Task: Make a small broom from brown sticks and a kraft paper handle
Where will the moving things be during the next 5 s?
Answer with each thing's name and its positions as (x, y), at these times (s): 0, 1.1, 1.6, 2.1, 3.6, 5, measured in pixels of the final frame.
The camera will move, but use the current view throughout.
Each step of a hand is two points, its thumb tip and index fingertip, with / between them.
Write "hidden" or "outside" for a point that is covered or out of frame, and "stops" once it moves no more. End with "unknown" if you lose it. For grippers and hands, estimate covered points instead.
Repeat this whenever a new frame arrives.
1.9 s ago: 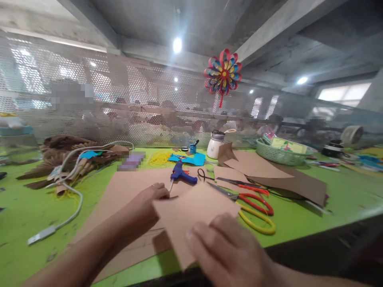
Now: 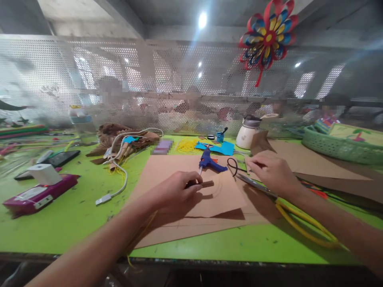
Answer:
bundle of brown sticks with yellow string: (202, 185) (201, 187) (195, 180) (194, 189) (184, 196) (184, 195)
blue hot glue gun: (208, 161) (250, 126) (247, 170) (241, 171) (232, 174) (232, 176)
left hand: (200, 186)/(202, 189) (198, 189)/(200, 191) (197, 182)/(197, 185) (196, 189)/(193, 197) (194, 192)/(200, 199) (195, 190)/(201, 198)
right hand: (248, 164)/(246, 169) (247, 137)/(246, 131) (255, 182)/(239, 175) (250, 180)/(241, 183) (243, 181)/(239, 189) (243, 183)/(240, 189)

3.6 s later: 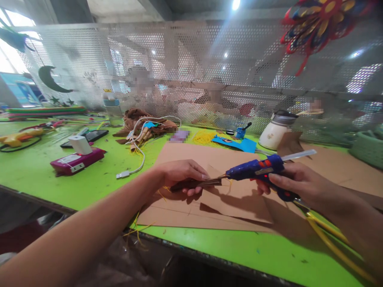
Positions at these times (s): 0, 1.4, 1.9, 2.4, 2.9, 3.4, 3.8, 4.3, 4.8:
right hand: (269, 179)/(262, 188) (269, 181)/(263, 188) (266, 180)/(263, 189) (263, 184)/(261, 190) (268, 186)/(266, 193) (268, 186)/(267, 193) (266, 187)/(261, 192) (263, 183)/(261, 189) (265, 186)/(260, 190)

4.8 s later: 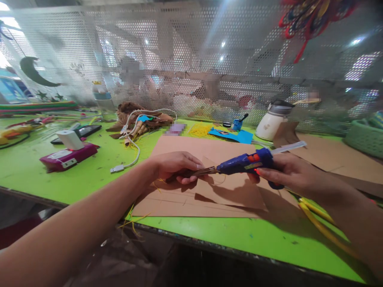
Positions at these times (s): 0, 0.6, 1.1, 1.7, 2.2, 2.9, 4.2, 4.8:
bundle of brown sticks with yellow string: (192, 173) (193, 173) (192, 170) (201, 167) (204, 170) stops
blue hot glue gun: (248, 163) (247, 164) (264, 151) (250, 158) (248, 161) (249, 161) (246, 162) (250, 159)
left hand: (203, 172)/(209, 180) (204, 170)/(207, 179) (206, 167)/(206, 175) (206, 170)/(203, 173) (206, 172)/(201, 177) (207, 174)/(200, 180) (207, 173)/(202, 180) (205, 171)/(204, 174)
right hand: (258, 174)/(253, 179) (256, 175)/(255, 181) (276, 161)/(266, 169) (259, 170)/(251, 175) (259, 173)/(256, 179) (260, 173)/(258, 179) (256, 173)/(255, 181) (259, 169)/(255, 177)

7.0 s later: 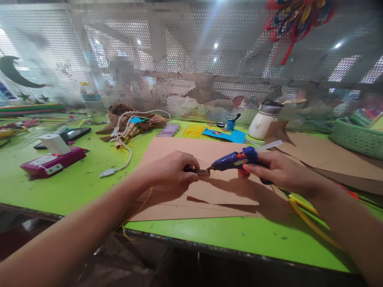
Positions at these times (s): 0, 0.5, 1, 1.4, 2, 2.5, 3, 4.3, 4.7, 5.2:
bundle of brown sticks with yellow string: (196, 171) (196, 171) (196, 171) (196, 171) (196, 170) (196, 171) (199, 169) (203, 167) stops
blue hot glue gun: (238, 160) (237, 160) (236, 159) (237, 160) (236, 162) (242, 159) (244, 155) stops
left hand: (198, 177)/(199, 175) (198, 175)/(200, 174) (197, 175)/(199, 175) (197, 175)/(198, 174) (197, 175)/(198, 174) (196, 176)/(198, 174) (195, 171)/(198, 170) (198, 167)/(199, 167) stops
right hand: (245, 169)/(242, 176) (243, 168)/(245, 178) (244, 167)/(246, 179) (245, 169)/(248, 179) (245, 170)/(249, 179) (249, 167)/(250, 177) (251, 164)/(251, 174) (252, 162)/(253, 175) stops

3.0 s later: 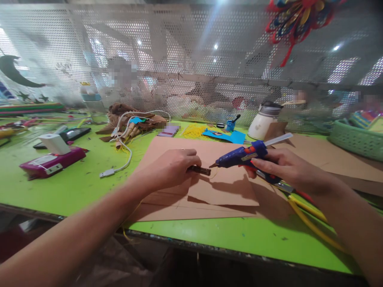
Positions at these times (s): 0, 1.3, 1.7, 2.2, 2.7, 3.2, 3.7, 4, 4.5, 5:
blue hot glue gun: (244, 155) (244, 155) (244, 156) (246, 155) (251, 151) (260, 139) (266, 106) (235, 137) (232, 148) (233, 149)
left hand: (196, 171)/(198, 170) (199, 167)/(199, 167) (198, 167)/(199, 167) (198, 167)/(199, 168) (198, 167)/(201, 167) (199, 176)/(199, 176) (201, 178)/(201, 177) stops
right hand: (252, 164)/(251, 174) (252, 163)/(254, 176) (253, 165)/(254, 177) (254, 162)/(254, 174) (259, 158)/(259, 171) (254, 144)/(252, 146) (272, 114)/(266, 111) (245, 141)/(239, 137) (239, 154)/(232, 148) (232, 191)/(224, 182)

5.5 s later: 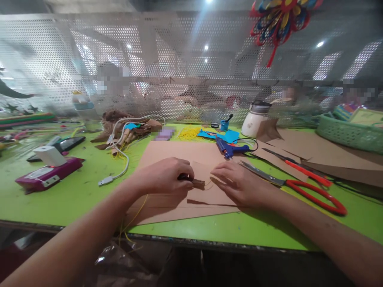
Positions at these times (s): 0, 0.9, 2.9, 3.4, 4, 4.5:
bundle of brown sticks with yellow string: (193, 182) (187, 187) hidden (188, 191) stops
left hand: (192, 184)/(193, 185) (186, 190)/(187, 190) unknown
right hand: (219, 183)/(210, 178) (217, 187)/(220, 192) (225, 187)/(230, 190) (263, 199)/(260, 203) (214, 214)/(209, 215) (221, 211)/(216, 212)

